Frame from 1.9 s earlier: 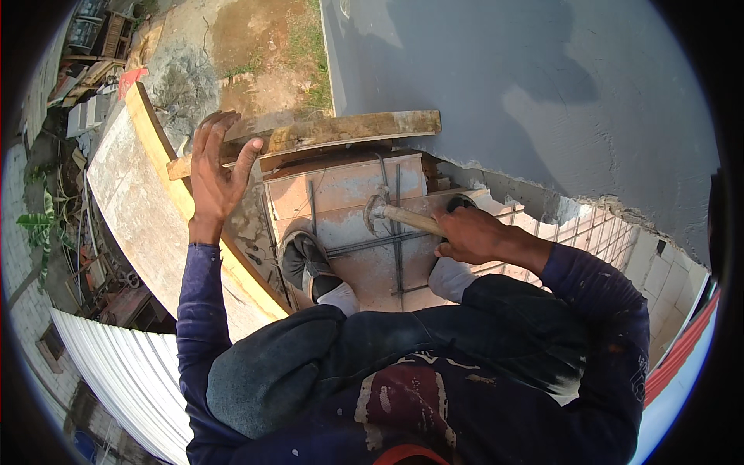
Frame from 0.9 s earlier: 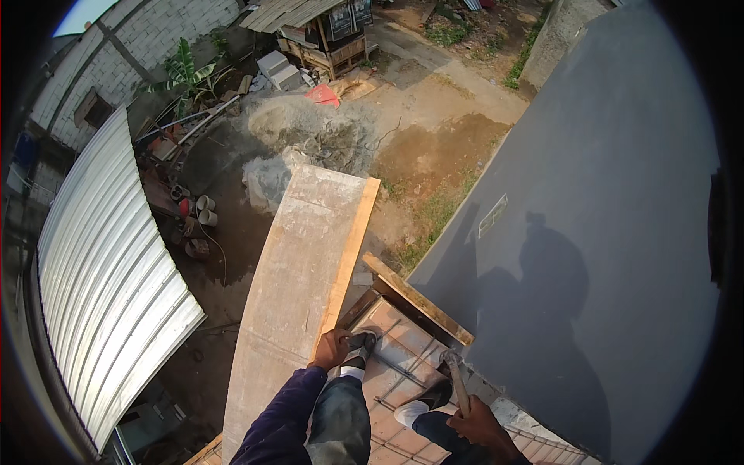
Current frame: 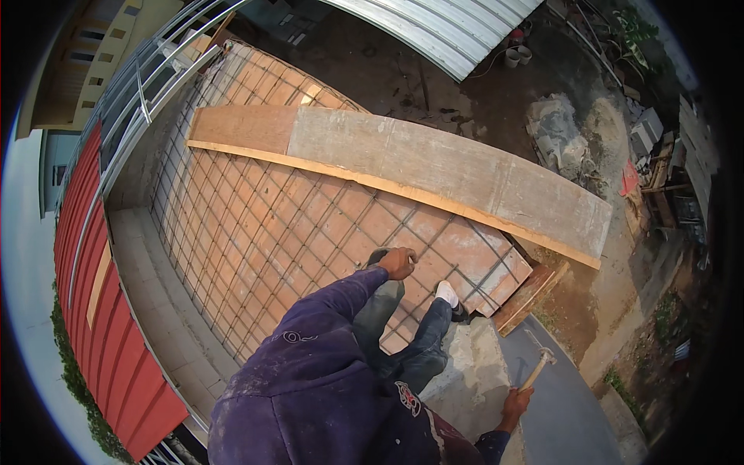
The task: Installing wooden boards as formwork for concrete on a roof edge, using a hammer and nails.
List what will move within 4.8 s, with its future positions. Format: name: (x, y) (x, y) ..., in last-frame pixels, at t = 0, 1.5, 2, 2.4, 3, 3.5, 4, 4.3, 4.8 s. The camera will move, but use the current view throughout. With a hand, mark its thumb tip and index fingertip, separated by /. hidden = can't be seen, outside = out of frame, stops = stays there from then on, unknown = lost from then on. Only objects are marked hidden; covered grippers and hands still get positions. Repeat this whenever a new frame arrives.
claw hammer with wooden handle: (536, 372) (464, 283) (383, 225) (272, 138) (183, 122) (187, 123) (161, 127) (156, 122) (153, 114)
left hand: (409, 268)/(411, 262) (276, 304)/(281, 305) (232, 264)/(236, 265) (196, 233)/(200, 233) (184, 243)/(187, 242) (157, 223)/(159, 223) (121, 183)/(123, 183) (121, 176)/(121, 176) (126, 162)/(126, 164)
right hand: (514, 389)/(526, 387) (459, 298)/(461, 307) (379, 238)/(382, 245) (271, 148)/(278, 149) (184, 126)/(188, 124) (186, 131)/(186, 130) (159, 135)/(160, 134) (154, 129)/(157, 128) (150, 121)/(152, 120)

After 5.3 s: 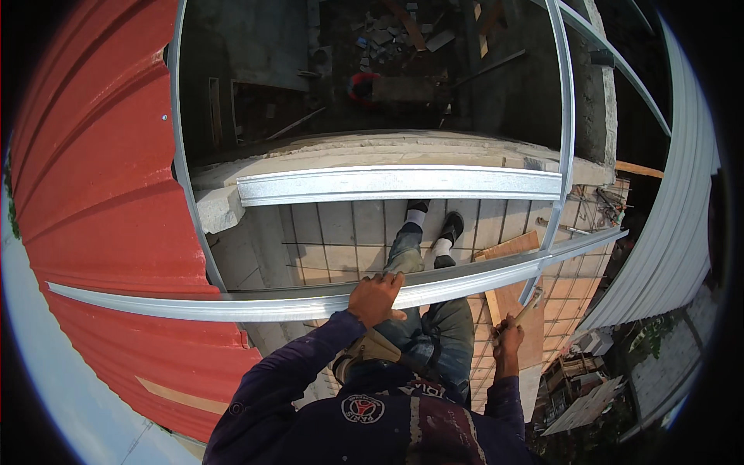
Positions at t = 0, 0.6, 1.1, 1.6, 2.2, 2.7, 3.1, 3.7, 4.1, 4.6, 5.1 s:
claw hammer with wooden handle: (524, 312) (516, 309) (483, 337) (439, 368) (425, 392) (456, 378) (430, 390) (457, 383) (456, 382) (430, 381) (406, 384)
left hand: (402, 315)/(398, 279) (401, 318)/(399, 284) (388, 304)/(386, 267) (380, 259)/(379, 212) (380, 257)/(383, 218) (384, 269)/(387, 233) (389, 270)/(392, 237) (400, 280)/(402, 246) (393, 269)/(397, 235) (383, 243)/(387, 206) (457, 303)/(465, 299)
right hand: (510, 314)/(507, 322) (504, 314)/(499, 318) (469, 336)/(464, 338) (427, 369)/(423, 368) (415, 389)/(414, 390) (438, 381)/(440, 379) (415, 391)/(413, 391) (439, 388)/(440, 390) (438, 385)/(438, 384) (420, 379)/(415, 378) (402, 380)/(398, 379)

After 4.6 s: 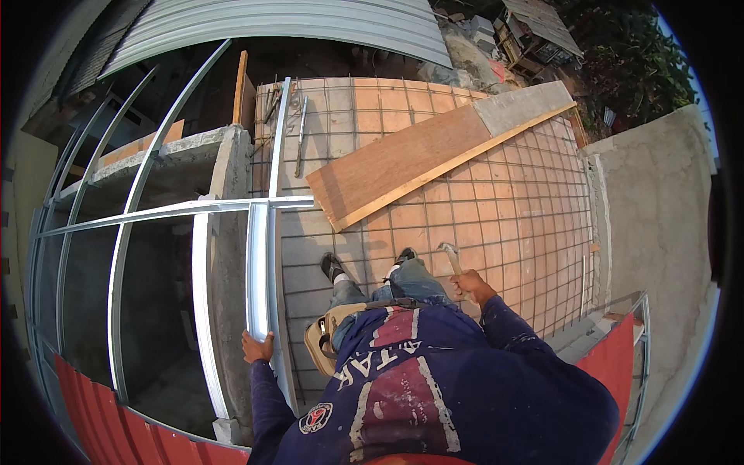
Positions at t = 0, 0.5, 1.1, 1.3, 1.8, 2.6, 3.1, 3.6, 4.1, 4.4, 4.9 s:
claw hammer with wooden handle: (455, 263) (490, 279) (499, 277) (511, 257) (539, 217) (538, 158) (528, 149) (507, 171) (497, 185) (493, 188) (490, 183)
left hand: (271, 335)/(245, 331) (304, 275)/(302, 267) (344, 283)/(340, 287) (371, 228)/(367, 232) (407, 158)/(401, 160) (422, 219)/(418, 215) (453, 218)/(457, 215) (433, 205)/(433, 207) (439, 193)/(437, 203) (432, 190)/(431, 201) (428, 186)/(425, 195)
right hand: (450, 278)/(452, 282) (472, 289)/(472, 294) (484, 287)/(483, 294) (498, 272)/(497, 278) (523, 231)/(521, 238) (527, 177)/(528, 183) (519, 169)/(522, 177) (500, 185)/(501, 191) (496, 195)/(494, 202) (492, 186)/(496, 193) (484, 155)/(483, 160)

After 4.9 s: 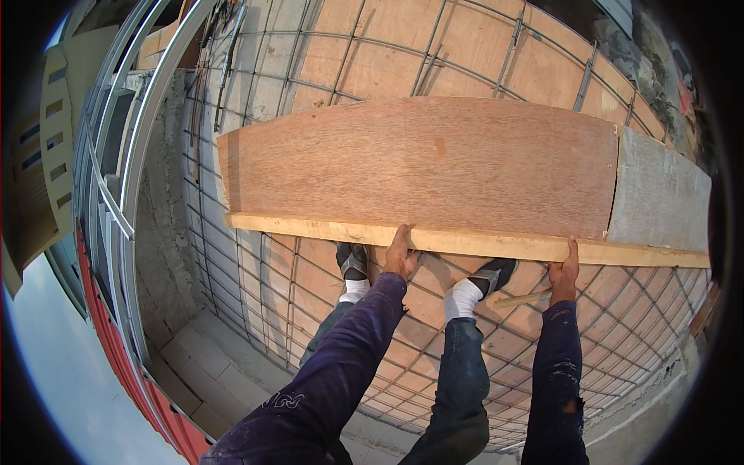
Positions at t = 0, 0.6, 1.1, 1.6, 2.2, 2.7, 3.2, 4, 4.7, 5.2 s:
long plywood panel with timber edge: (607, 188) (632, 208) (664, 212) (681, 193) (641, 78) (592, 38) (566, 39) (542, 23) (511, 51) (524, 18)
left hand: (407, 222)/(407, 225) (384, 276)/(386, 269) (377, 327)/(380, 298) (362, 313)/(370, 267) (268, 33)/(304, 59) (211, 101)/(247, 108) (216, 254)/(246, 168) (379, 228)/(388, 154) (361, 238)/(366, 153) (264, 192)/(273, 112)
right hand: (572, 236)/(568, 235) (588, 264)/(585, 259) (620, 265)/(616, 262) (651, 233)/(643, 241) (634, 132)/(632, 156) (579, 108)/(583, 132) (544, 112)/(547, 137) (514, 120)/(543, 170) (612, 131)/(598, 86) (592, 99)/(583, 74)

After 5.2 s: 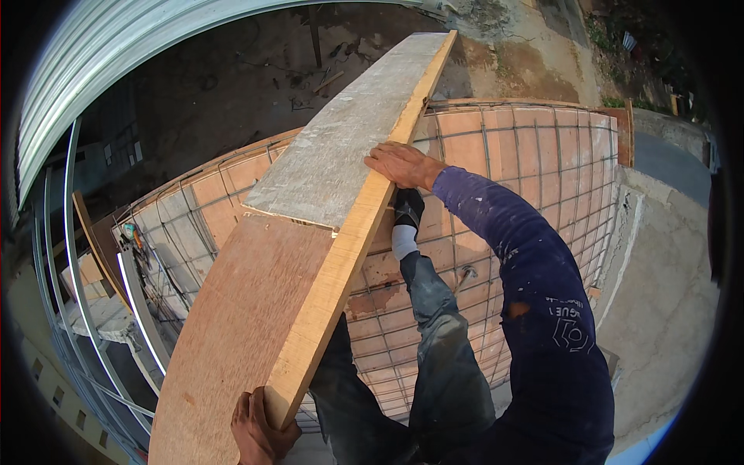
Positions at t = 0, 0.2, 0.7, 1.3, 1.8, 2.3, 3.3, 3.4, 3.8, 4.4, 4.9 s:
long plywood panel with timber edge: (300, 223) (281, 231) (233, 248) (231, 238) (235, 234) (262, 191) (297, 120) (305, 119) (322, 111) (302, 115) (307, 112)
left hand: (286, 417)/(259, 393) (232, 433)/(207, 399) (242, 331)/(226, 270) (214, 350)/(210, 313) (176, 326)/(170, 299) (185, 273)/(182, 242) (188, 194)/(188, 162) (198, 190)/(197, 157) (221, 179)/(222, 147) (271, 132)/(276, 109) (281, 129)/(286, 113)
right hand: (387, 170)/(368, 157) (372, 171)/(357, 160) (374, 206)/(351, 187) (448, 239)/(438, 198) (428, 198)/(421, 183) (457, 165)/(438, 144) (473, 129)/(459, 112) (480, 131)/(466, 114) (488, 124)/(471, 108) (509, 92)/(496, 87) (492, 95)/(476, 83)

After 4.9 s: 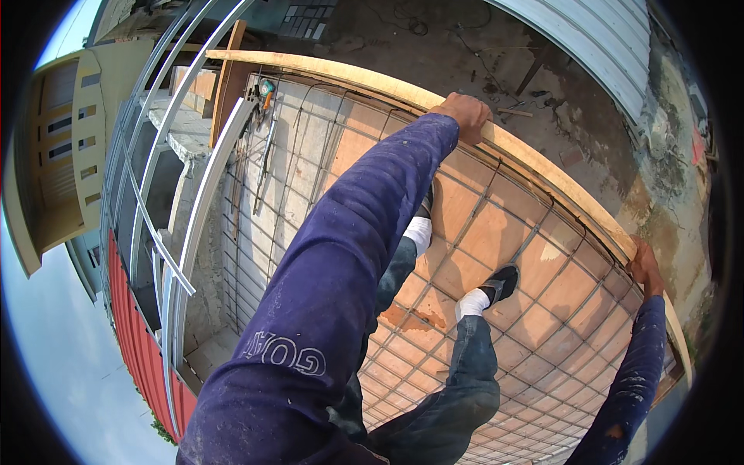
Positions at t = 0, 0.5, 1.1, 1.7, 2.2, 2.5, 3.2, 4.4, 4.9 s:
long plywood panel with timber edge: (500, 138) (514, 154) (499, 135) (527, 154) (527, 160) (534, 165) (535, 158) (537, 167) (523, 145)
left hand: (472, 133)/(485, 124) (477, 146)/(482, 135) (476, 133)/(483, 121) (472, 137)/(482, 119) (466, 137)/(481, 122) (456, 133)/(474, 121) (452, 126)/(471, 104) (461, 133)/(477, 114) (476, 134)/(488, 130)
right hand: (631, 263)/(629, 242) (628, 262)/(625, 248) (630, 233)/(625, 235) (627, 248)/(619, 231) (622, 245)/(614, 228) (611, 241)/(609, 230) (612, 237)/(608, 229) (606, 235)/(603, 227) (618, 236)/(616, 228)

